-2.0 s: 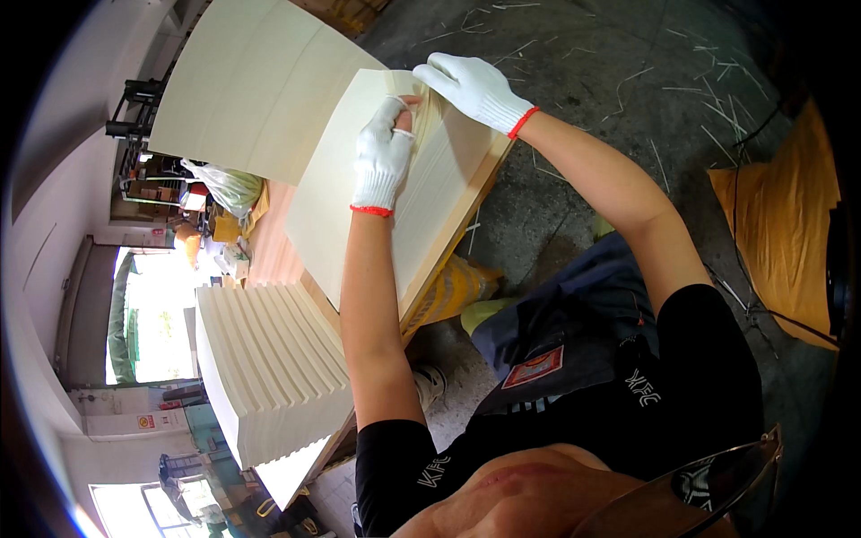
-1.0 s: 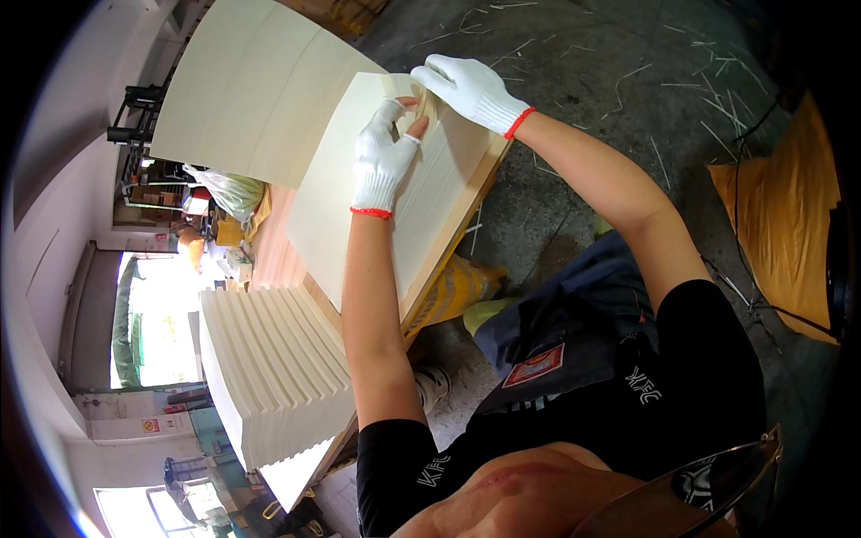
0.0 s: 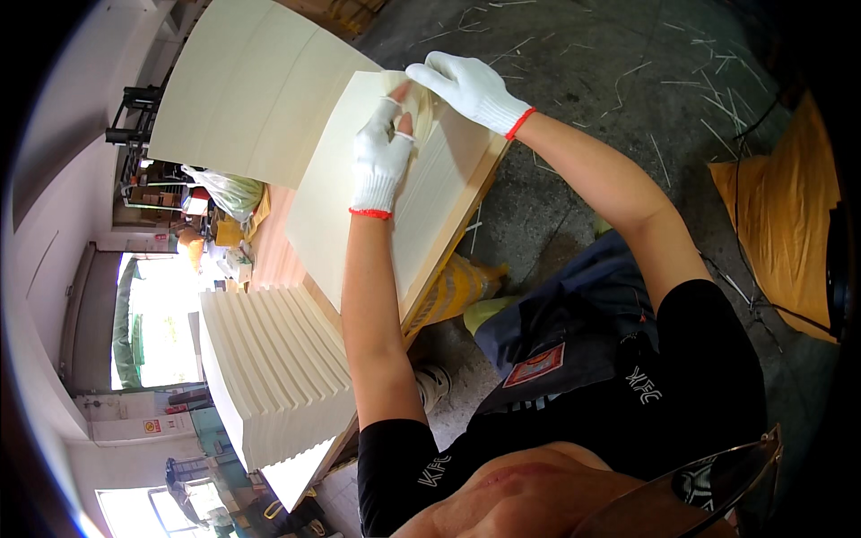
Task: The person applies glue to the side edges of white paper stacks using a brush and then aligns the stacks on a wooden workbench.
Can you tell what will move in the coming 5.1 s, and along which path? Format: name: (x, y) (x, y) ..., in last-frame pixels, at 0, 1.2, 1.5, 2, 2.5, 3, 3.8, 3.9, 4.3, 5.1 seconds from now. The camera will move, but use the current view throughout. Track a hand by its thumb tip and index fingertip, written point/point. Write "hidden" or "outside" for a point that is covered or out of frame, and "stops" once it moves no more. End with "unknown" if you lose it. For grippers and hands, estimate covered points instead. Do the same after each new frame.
left hand: (409, 115)/(404, 94) (403, 115)/(411, 99) (405, 113)/(415, 101) (427, 125)/(412, 101) (422, 123)/(417, 106) (406, 116)/(412, 97) (407, 118)/(414, 92) (405, 118)/(413, 91) (427, 123)/(417, 95) (413, 122)/(417, 99)
right hand: (416, 74)/(438, 82) (438, 93)/(451, 76) (420, 73)/(433, 77) (424, 75)/(432, 80) stops

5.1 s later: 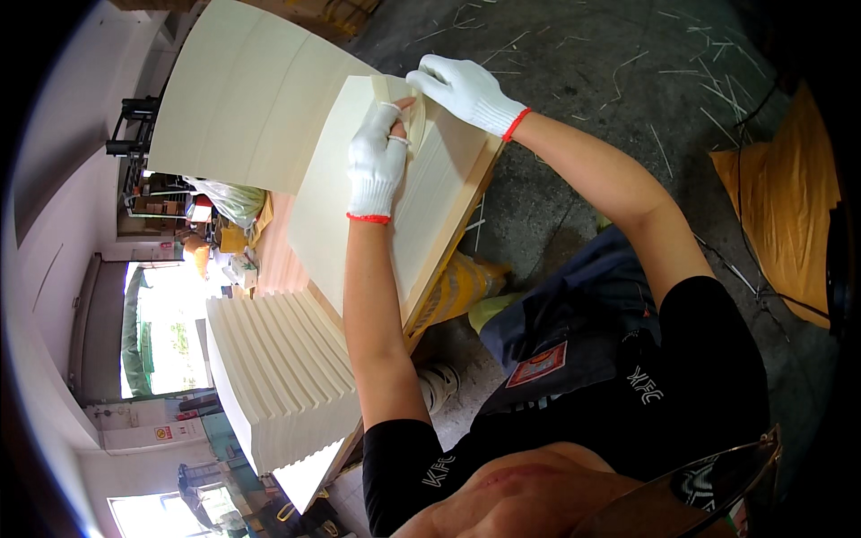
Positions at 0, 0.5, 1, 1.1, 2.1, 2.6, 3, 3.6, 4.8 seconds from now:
batch of white paper sheets: (343, 188) (338, 189) (342, 190) (343, 189) (342, 189) (340, 192) (341, 191) (341, 192) (222, 296)
left hand: (403, 126)/(407, 102) (417, 126)/(404, 110) (396, 121)/(404, 103) (399, 120)/(405, 104) (401, 121)/(403, 103) (411, 128)/(402, 102) (416, 129)/(407, 112) (408, 139)/(408, 100) (195, 314)/(191, 311)
right hand: (414, 79)/(429, 85) (413, 76)/(428, 82) (430, 96)/(441, 79) (416, 94)/(427, 80) (417, 79)/(426, 83) (412, 81)/(424, 87) (416, 80)/(428, 84) (418, 86)/(433, 78) (359, 310)/(335, 264)

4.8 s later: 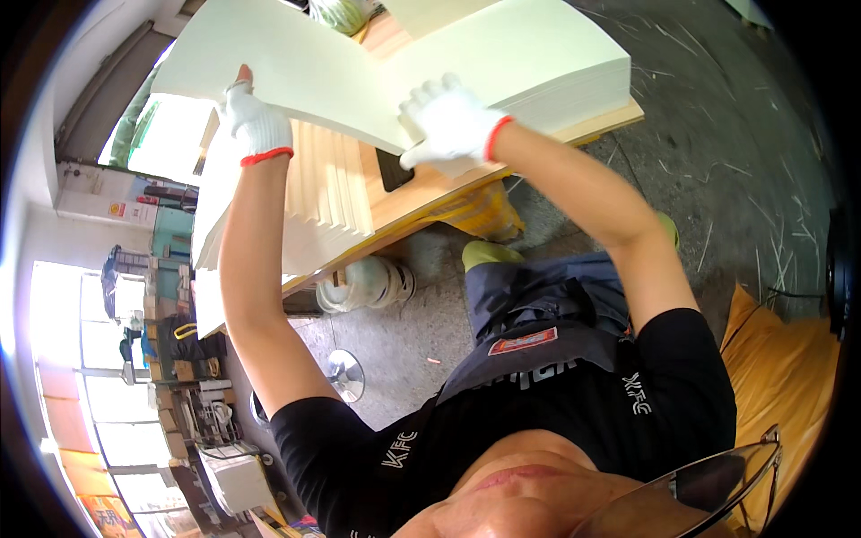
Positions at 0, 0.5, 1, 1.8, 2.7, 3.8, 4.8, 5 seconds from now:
batch of white paper sheets: (289, 65) (277, 75) (251, 52) (185, 128) (219, 167) (223, 166) (207, 166) (207, 166)
batch of white paper sheets: (518, 54) (518, 54) (518, 54) (518, 54) (518, 54) (518, 54) (518, 54) (471, 58)
left hand: (247, 68)/(242, 67) (210, 77)/(217, 61) (155, 59)/(169, 40) (127, 220)/(129, 207) (202, 255)/(194, 236) (203, 258)/(195, 243) (460, 75)/(479, 53) (544, 60)/(558, 50)
right hand: (411, 159)/(416, 107) (409, 163)/(411, 115) (301, 99)/(282, 44) (171, 97)/(181, 80) (229, 196)/(224, 175) (236, 197)/(228, 177) (560, 50)/(574, 33) (600, 51)/(618, 51)

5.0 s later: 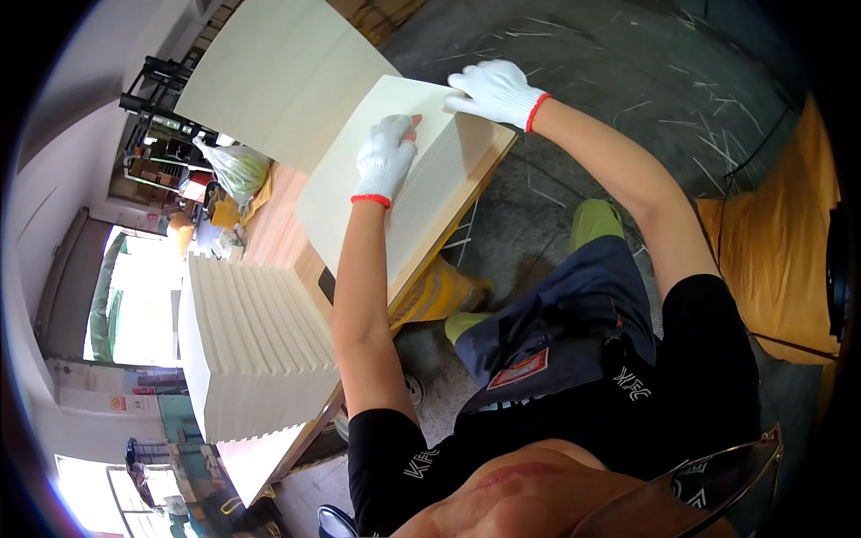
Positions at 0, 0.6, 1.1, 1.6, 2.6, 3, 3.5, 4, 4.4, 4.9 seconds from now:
left hand: (410, 141)/(416, 125) (424, 124)/(425, 107) (425, 122)/(423, 97) (434, 129)/(428, 109) (436, 129)/(428, 114) (425, 116)/(424, 103) (436, 128)/(427, 112) (432, 124)/(430, 112) (432, 121)/(426, 107) (435, 128)/(425, 111)
right hand: (448, 104)/(464, 92) (437, 81)/(454, 89) stops

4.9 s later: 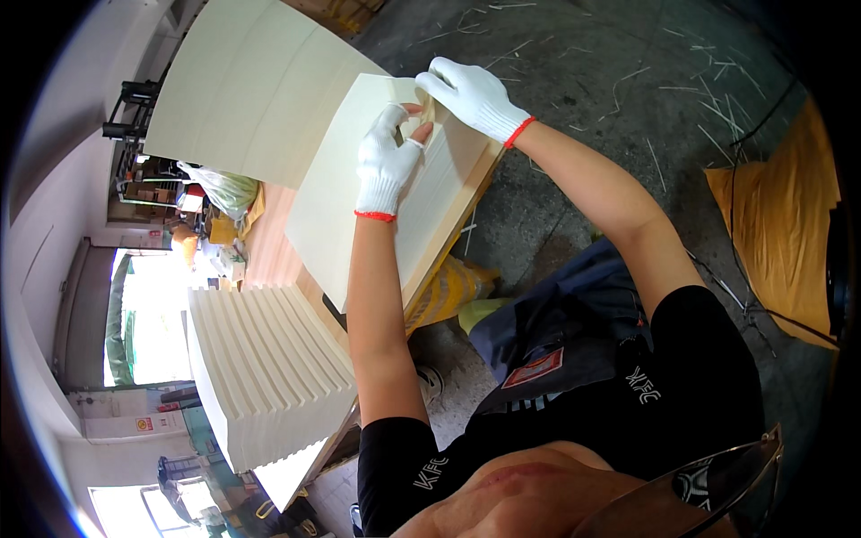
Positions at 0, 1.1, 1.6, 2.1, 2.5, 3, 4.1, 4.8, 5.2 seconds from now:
left hand: (426, 129)/(413, 110) (412, 120)/(415, 108) (410, 116)/(410, 99) (429, 126)/(419, 109) (422, 122)/(418, 109) (416, 120)/(417, 105) (415, 117)/(413, 104) (413, 120)/(414, 91) (415, 120)/(419, 107)
right hand: (423, 80)/(437, 84) (426, 80)/(437, 84) (425, 82)/(437, 85) (427, 81)/(441, 86) (426, 82)/(440, 85) (428, 81)/(442, 84) (427, 82)/(441, 87) (442, 86)/(467, 85) (426, 89)/(438, 89)

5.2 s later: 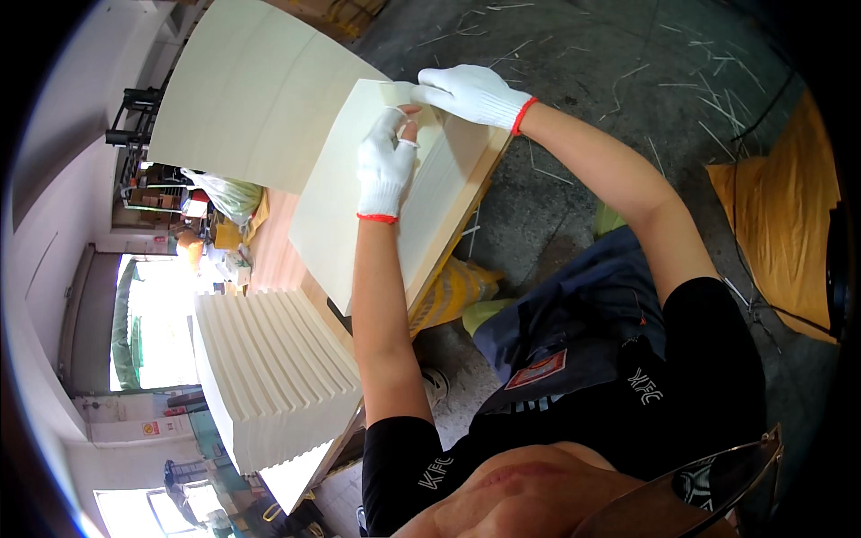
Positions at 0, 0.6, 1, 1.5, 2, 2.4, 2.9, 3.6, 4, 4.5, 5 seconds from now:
left hand: (411, 125)/(415, 111) (420, 128)/(414, 107) (425, 131)/(415, 112) (423, 129)/(416, 115) (428, 131)/(417, 116) (426, 130)/(416, 113) (424, 130)/(417, 114) (408, 124)/(413, 114) (425, 129)/(414, 113) (414, 123)/(412, 106) (426, 130)/(414, 108)

